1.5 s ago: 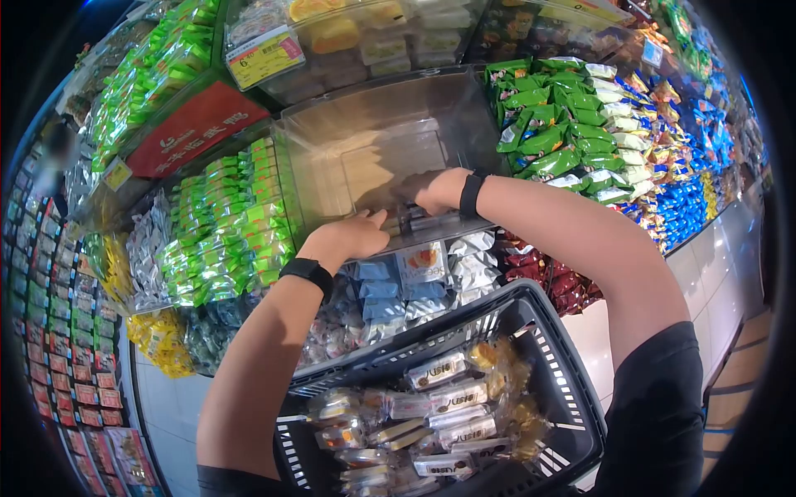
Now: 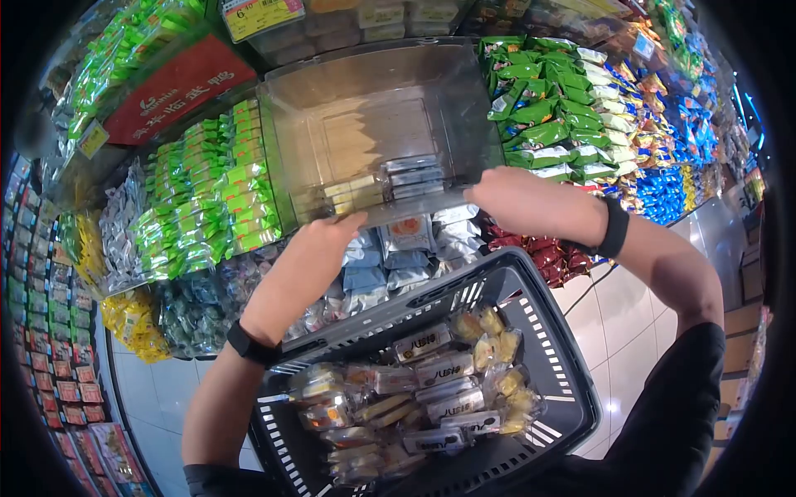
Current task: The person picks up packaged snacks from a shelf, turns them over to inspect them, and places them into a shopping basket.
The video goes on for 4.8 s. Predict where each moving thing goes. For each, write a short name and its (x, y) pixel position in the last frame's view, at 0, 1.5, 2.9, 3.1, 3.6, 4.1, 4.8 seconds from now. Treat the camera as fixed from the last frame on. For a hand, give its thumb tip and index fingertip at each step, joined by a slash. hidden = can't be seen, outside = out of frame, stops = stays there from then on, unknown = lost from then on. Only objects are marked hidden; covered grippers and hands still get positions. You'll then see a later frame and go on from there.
gray plastic shopping basket: (425, 385) (425, 385) (417, 404) (417, 406) (399, 406) (414, 414) (414, 414)
wrapped cake bar with orange label: hidden hidden hidden hidden hidden (307, 412) (411, 353)
left hand: (353, 238)/(360, 219) (341, 230)/(354, 210) (291, 477)/(291, 463) (290, 475)/(289, 456) (289, 478)/(284, 458) (243, 489)/(234, 469) (374, 379)/(384, 343)
right hand: (499, 210)/(490, 206) (490, 209)/(476, 194) (569, 424)/(583, 384) (437, 491)/(414, 441) (338, 426)/(322, 390) (325, 428)/(314, 388) (404, 360)/(388, 337)

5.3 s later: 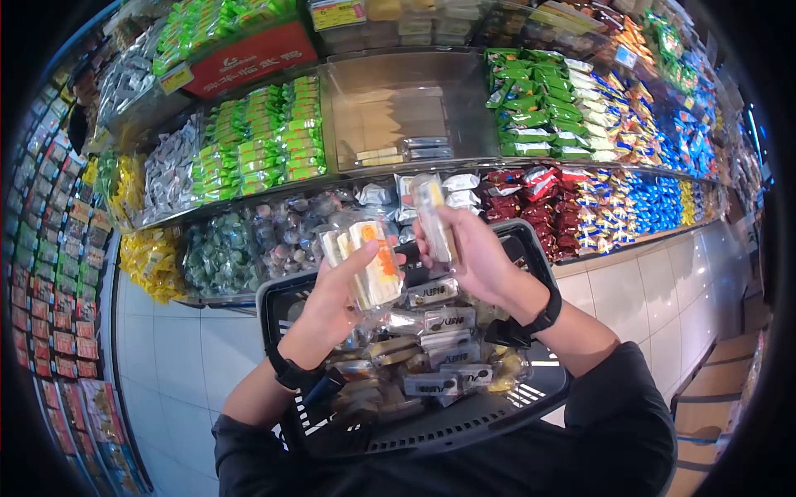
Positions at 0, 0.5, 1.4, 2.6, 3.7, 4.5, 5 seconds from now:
wrapped cake bar with orange label: (434, 217) (411, 252) (421, 237) (418, 165) (370, 142) (371, 143) (376, 144)
left hand: (367, 242)/(381, 233) (372, 250)/(379, 244) (355, 242)/(369, 237) (357, 237)/(367, 234) (382, 257)/(387, 243) (376, 254)/(382, 239) (337, 236)/(380, 228)
right hand: (442, 206)/(406, 207) (408, 270)/(399, 224) (427, 256)/(441, 221) (420, 184)/(423, 181) (387, 146)/(383, 141) (377, 146)/(360, 141) (372, 151)/(368, 142)

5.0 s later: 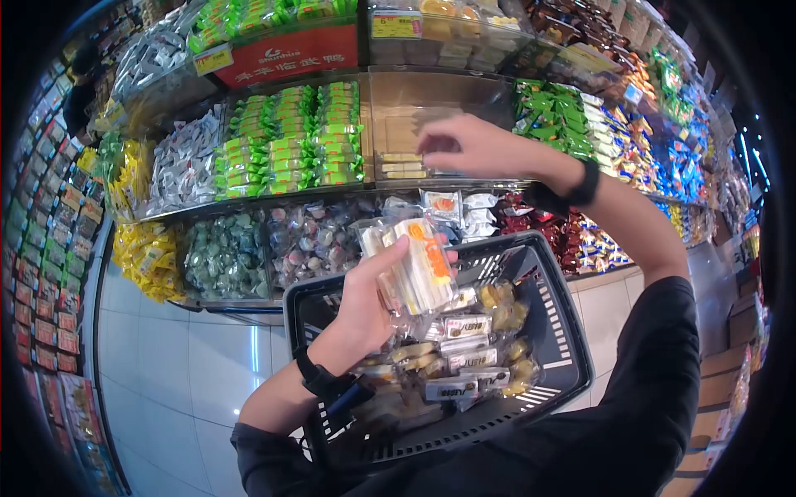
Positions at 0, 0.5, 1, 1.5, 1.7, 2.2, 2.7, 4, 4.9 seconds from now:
wrapped cake bar with orange label: (427, 261) (449, 265) (451, 258) (453, 272) (454, 272) (466, 145) (402, 139) (403, 150) (403, 150)
wrapped cake bar with orange label: (400, 267) (420, 277) (409, 283) (405, 290) (406, 290) (414, 290) (416, 273) (438, 294) (470, 268)
wrapped cake bar with orange label: (377, 255) (392, 269) (378, 260) (375, 259) (376, 259) (383, 265) (393, 263) (405, 284) (412, 283)
left hand: (405, 240)/(435, 235) (433, 256)/(445, 235) (426, 256)/(413, 239) (405, 257)/(415, 248) (402, 256)/(414, 247) (428, 257)/(417, 248) (446, 266)/(432, 252) (422, 251)/(438, 232) (435, 260)/(431, 255)
right hand: (430, 163)/(422, 154) (454, 301)/(446, 249) (470, 281)/(472, 239) (470, 310)/(473, 266) (470, 309)/(471, 270) (470, 150)/(469, 138) (406, 136)/(399, 131) (552, 313)/(542, 260) (479, 296)/(481, 290)

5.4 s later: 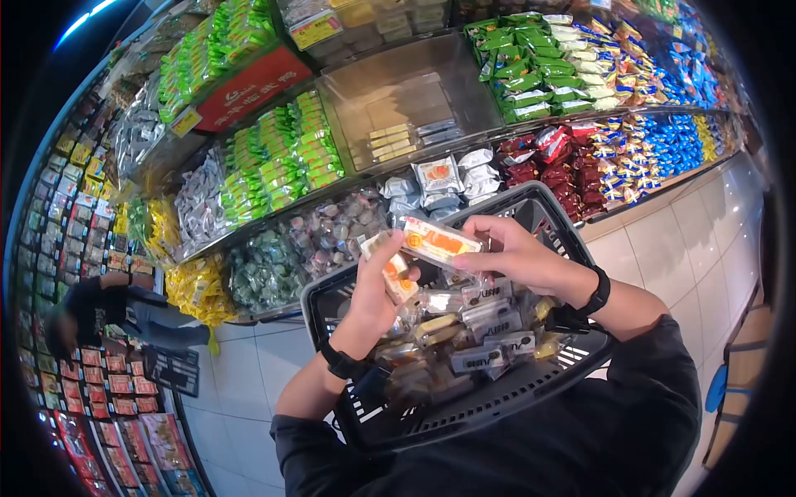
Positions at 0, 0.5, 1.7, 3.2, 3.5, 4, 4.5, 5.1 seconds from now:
wrapped cake bar with orange label: (439, 244) (446, 243) (386, 122) stops
wrapped cake bar with orange label: (393, 267) (395, 268) (408, 259) (400, 275) (420, 263) (465, 260) (443, 248) (380, 96)
left hand: (395, 234)/(405, 236) (402, 234)/(409, 239) (418, 241)/(426, 254) (373, 228)/(418, 208) (404, 236)/(428, 230) (469, 283)/(468, 262) (453, 271)/(454, 250) (467, 292)/(474, 309)
right hand: (457, 264)/(466, 256) (457, 262)/(459, 252) (399, 122)/(390, 123) (453, 328)/(439, 283) (436, 280)/(432, 268) (461, 223)/(454, 221) (450, 260)/(449, 247) (391, 96)/(384, 88)

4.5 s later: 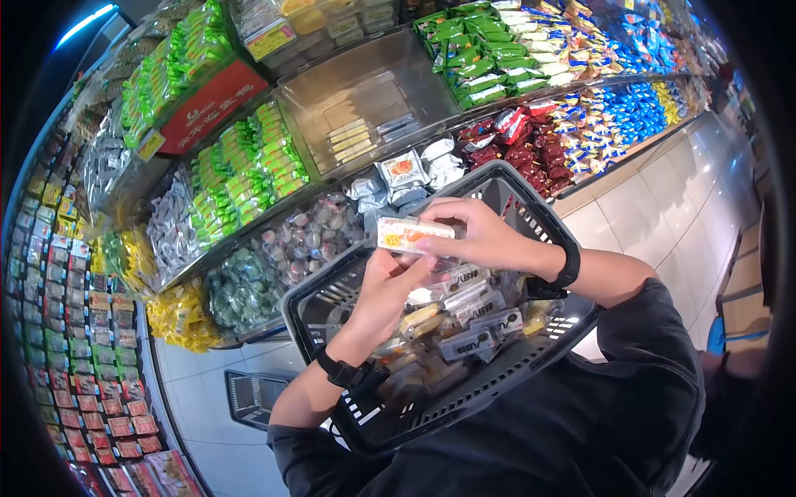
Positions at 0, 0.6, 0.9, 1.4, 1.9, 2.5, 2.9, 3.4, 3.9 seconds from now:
wrapped cake bar with orange label: (415, 236) (337, 99) (334, 117) (338, 125) stops
wrapped cake bar with orange label: hidden hidden hidden hidden hidden (392, 302) (400, 302) (395, 253) (402, 252)
wrapped cake bar with orange label: hidden hidden hidden hidden hidden hidden (390, 286) (394, 215) (375, 232)
left hand: (429, 257)/(427, 237) (445, 274)/(455, 291) (442, 272)/(450, 285) (452, 290)/(461, 294) (427, 284)/(424, 281) (387, 258)/(388, 249) (359, 238)/(374, 223) (379, 236)/(393, 219) (403, 244)/(387, 223)
right hand: (424, 246)/(421, 234) (348, 98)/(341, 90) (342, 113)/(329, 111) (347, 123)/(342, 124) (346, 140)/(367, 136) (432, 339)/(404, 316) (411, 317)/(400, 283) (399, 239)/(398, 207) (402, 229)/(405, 206)

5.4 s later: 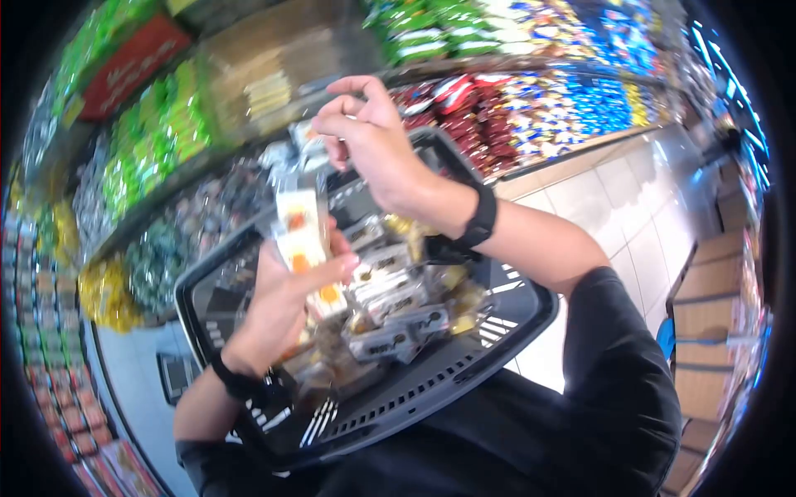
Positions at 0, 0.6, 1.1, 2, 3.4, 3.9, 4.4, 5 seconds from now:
wrapped cake bar with orange label: (313, 273) (399, 271) (369, 273) (307, 214) (315, 159) (302, 154) (295, 164) (296, 191)
wrapped cake bar with orange label: (297, 217) (375, 232) (344, 224) (261, 195) (236, 199) (213, 190) (211, 190) (221, 204)
left hand: (352, 265)/(331, 225) (426, 256)/(385, 197) (384, 246)/(368, 210) (277, 185)/(291, 180) (261, 187)/(261, 174) (246, 178)/(240, 171) (242, 185)/(240, 180) (259, 210)/(245, 176)
right hand: (317, 122)/(334, 92) (313, 12)/(334, 2) (309, 59)/(319, 82) (293, 218)/(306, 175) (333, 131)/(343, 137) (346, 123)/(345, 129) (336, 135)/(341, 134) (314, 204)/(313, 175)

